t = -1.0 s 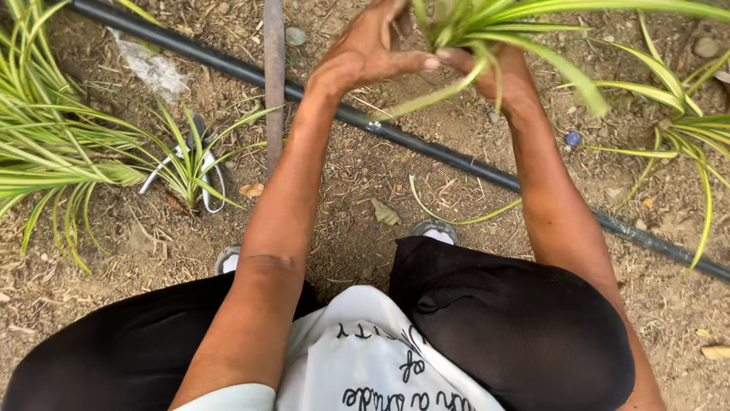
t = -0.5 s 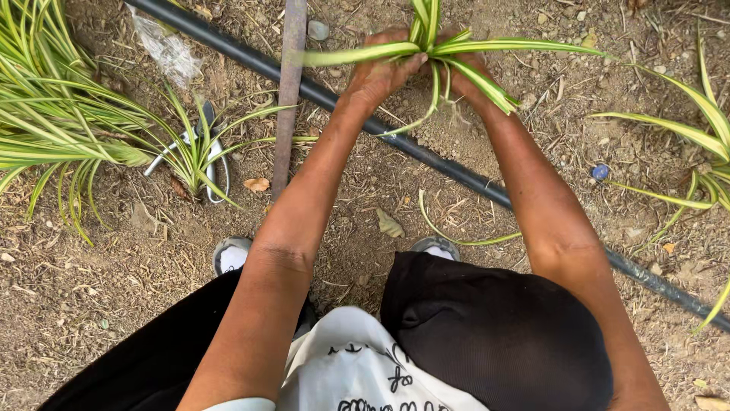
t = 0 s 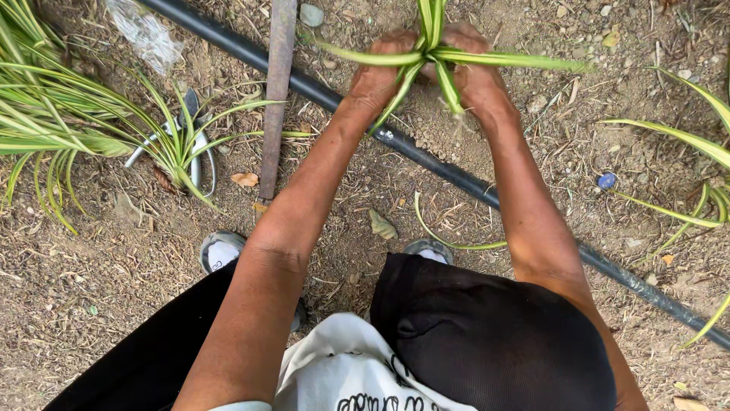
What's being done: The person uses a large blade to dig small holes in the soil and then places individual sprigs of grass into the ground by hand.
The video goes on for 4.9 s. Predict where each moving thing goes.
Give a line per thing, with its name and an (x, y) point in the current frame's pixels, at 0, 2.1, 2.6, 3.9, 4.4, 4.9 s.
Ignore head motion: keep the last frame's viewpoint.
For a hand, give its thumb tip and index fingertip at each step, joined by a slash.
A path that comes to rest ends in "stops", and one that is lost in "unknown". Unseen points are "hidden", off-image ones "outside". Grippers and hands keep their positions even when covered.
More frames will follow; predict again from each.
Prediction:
left hand: (415, 54)/(418, 40) (440, 41)/(437, 29) (435, 42)/(433, 32) (432, 51)/(435, 38) (428, 48)/(423, 37) (394, 50)/outside
right hand: (451, 35)/(437, 47) (467, 111)/(466, 90) (435, 63)/(438, 49) (445, 78)/(446, 72) (421, 51)/(423, 48) (406, 58)/(413, 43)

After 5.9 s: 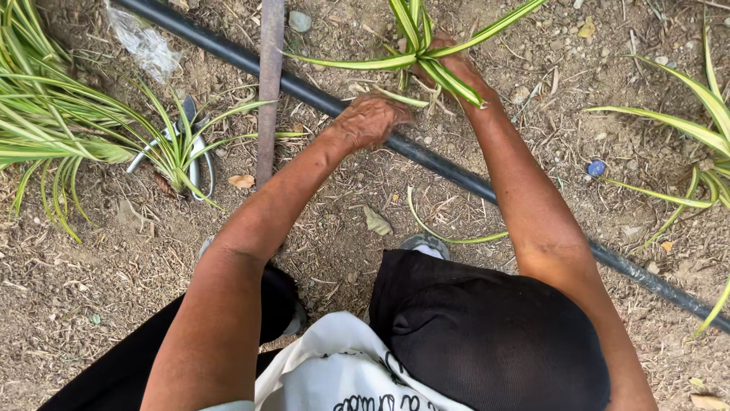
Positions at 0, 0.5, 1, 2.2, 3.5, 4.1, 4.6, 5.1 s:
left hand: (404, 109)/(421, 114) (381, 81)/(383, 88) (401, 91)/(415, 84) (378, 25)/(386, 18) (464, 142)/(469, 133) (408, 146)/(416, 142) (397, 137)/(397, 136) (382, 94)/(385, 93)
right hand: (408, 67)/(413, 59) (411, 62)/(413, 57) (415, 57)/(413, 54) (427, 44)/(416, 47) (479, 104)/(488, 71) (475, 92)/(472, 69) (457, 106)/(462, 89) (443, 52)/(433, 55)

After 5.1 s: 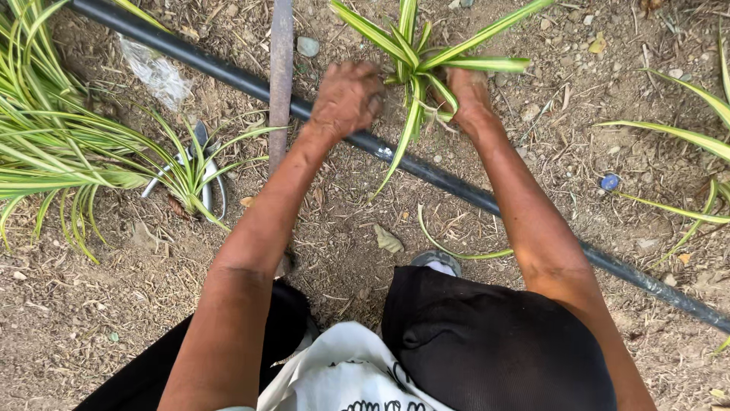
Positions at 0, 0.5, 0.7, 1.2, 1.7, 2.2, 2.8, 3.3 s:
long rusty machete: (279, 108) (279, 108) (279, 108) (279, 108) (279, 108) (279, 108) (279, 108) (302, 32)
left hand: (378, 99)/(381, 98) (378, 67)/(388, 52) (394, 66)/(397, 53) (387, 109)/(383, 76) (394, 96)/(391, 75) (393, 88)/(391, 63) (380, 84)/(377, 48) (313, 90)/(292, 72)
right hand: (437, 58)/(427, 60) (421, 72)/(415, 49) (421, 87)/(419, 47) (421, 93)/(420, 72) (423, 52)/(425, 51) (429, 65)/(423, 68) (446, 67)/(440, 59) (303, 45)/(320, 40)

